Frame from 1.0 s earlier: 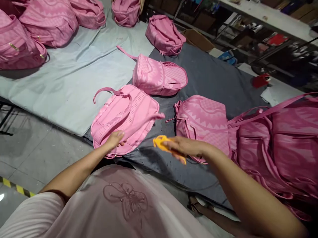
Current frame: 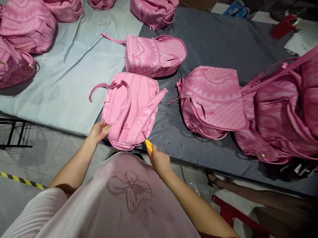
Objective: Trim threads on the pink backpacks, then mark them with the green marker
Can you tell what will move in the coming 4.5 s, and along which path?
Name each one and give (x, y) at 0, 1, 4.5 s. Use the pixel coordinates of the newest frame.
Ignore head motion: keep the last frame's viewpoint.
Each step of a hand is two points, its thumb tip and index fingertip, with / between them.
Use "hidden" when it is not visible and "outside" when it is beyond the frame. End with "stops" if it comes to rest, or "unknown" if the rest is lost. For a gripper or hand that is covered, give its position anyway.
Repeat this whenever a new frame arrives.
yellow air blow gun: (149, 145) (152, 148) (158, 158)
left hand: (103, 121)/(110, 122) (106, 112)/(121, 116) (134, 101)/(132, 107)
right hand: (149, 151)/(154, 151) (150, 150)/(155, 151) (155, 150)/(158, 158)

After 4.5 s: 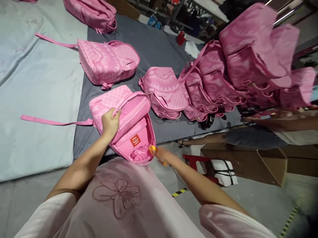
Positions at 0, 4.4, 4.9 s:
yellow air blow gun: (153, 150) (161, 118) (149, 132)
pink patterned backpack: (124, 124) (179, 80) (179, 80)
pink patterned backpack: (108, 62) (114, 84) (124, 112)
left hand: (120, 110)/(119, 116) (105, 104)/(115, 100) (107, 125)/(107, 117)
right hand: (148, 145)/(153, 150) (151, 118)/(148, 117) (147, 134)/(144, 136)

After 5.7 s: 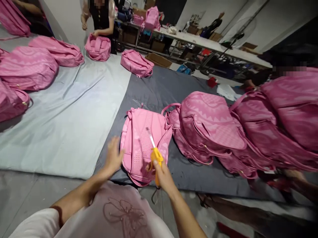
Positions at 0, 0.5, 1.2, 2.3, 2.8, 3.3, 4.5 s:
yellow air blow gun: (157, 161) (174, 144) (138, 128) (191, 166) (198, 177) (184, 181) (161, 108)
pink patterned backpack: (146, 143) (135, 146) (133, 145) (143, 145) (141, 144) (138, 144) (134, 148)
left hand: (124, 149)/(119, 139) (116, 156)/(111, 144) (106, 148)/(113, 152) (132, 153)/(135, 159) unknown
right hand: (153, 161)/(150, 157) (169, 145)/(167, 144) (136, 136)/(143, 140) (190, 159)/(196, 169) (197, 171)/(191, 177) (182, 184)/(179, 184) (159, 112)/(163, 113)

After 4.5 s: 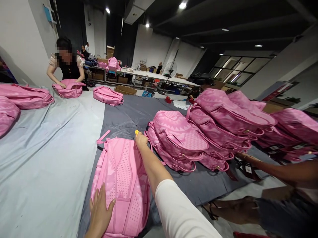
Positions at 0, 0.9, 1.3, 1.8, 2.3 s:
yellow air blow gun: (137, 133) outside outside (150, 214) (151, 213)
pink patterned backpack: (122, 185) (121, 175) (128, 174) (126, 173) (129, 168)
left hand: (111, 199)/(103, 186) outside/(121, 204) (123, 211)/(122, 198) (103, 188)/(107, 189) (102, 180)/(116, 179)
right hand: (136, 137)/(140, 136) outside outside (149, 221)/(155, 212) (151, 221)/(154, 210)

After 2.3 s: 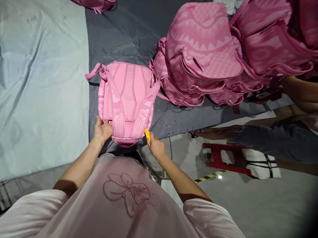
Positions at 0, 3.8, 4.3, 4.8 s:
yellow air blow gun: (148, 135) hidden hidden (166, 152)
pink patterned backpack: (127, 102) (143, 115) (134, 118) (134, 115)
left hand: (98, 114)/(113, 113) (161, 120)/(166, 115) (165, 116)/(157, 119) (145, 98)/(142, 104)

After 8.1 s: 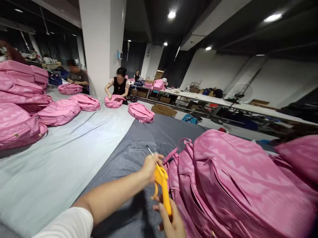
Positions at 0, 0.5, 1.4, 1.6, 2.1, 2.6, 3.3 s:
yellow air blow gun: (162, 184) (176, 71) (149, 123) (143, 128) (137, 155) outside outside
pink patterned backpack: (141, 112) (141, 112) (137, 114) (133, 116) (131, 170) (119, 201) (120, 198)
left hand: (161, 150)/(163, 159) (132, 142)/(133, 141) (131, 149)/(130, 142) (129, 146)/(125, 140) (113, 178)/(112, 167) (100, 235)/(103, 214) (101, 208)/(101, 190)
right hand: (157, 198)/(157, 193) (176, 76)/(187, 75) (152, 122)/(152, 125) (145, 129)/(147, 130) unknown

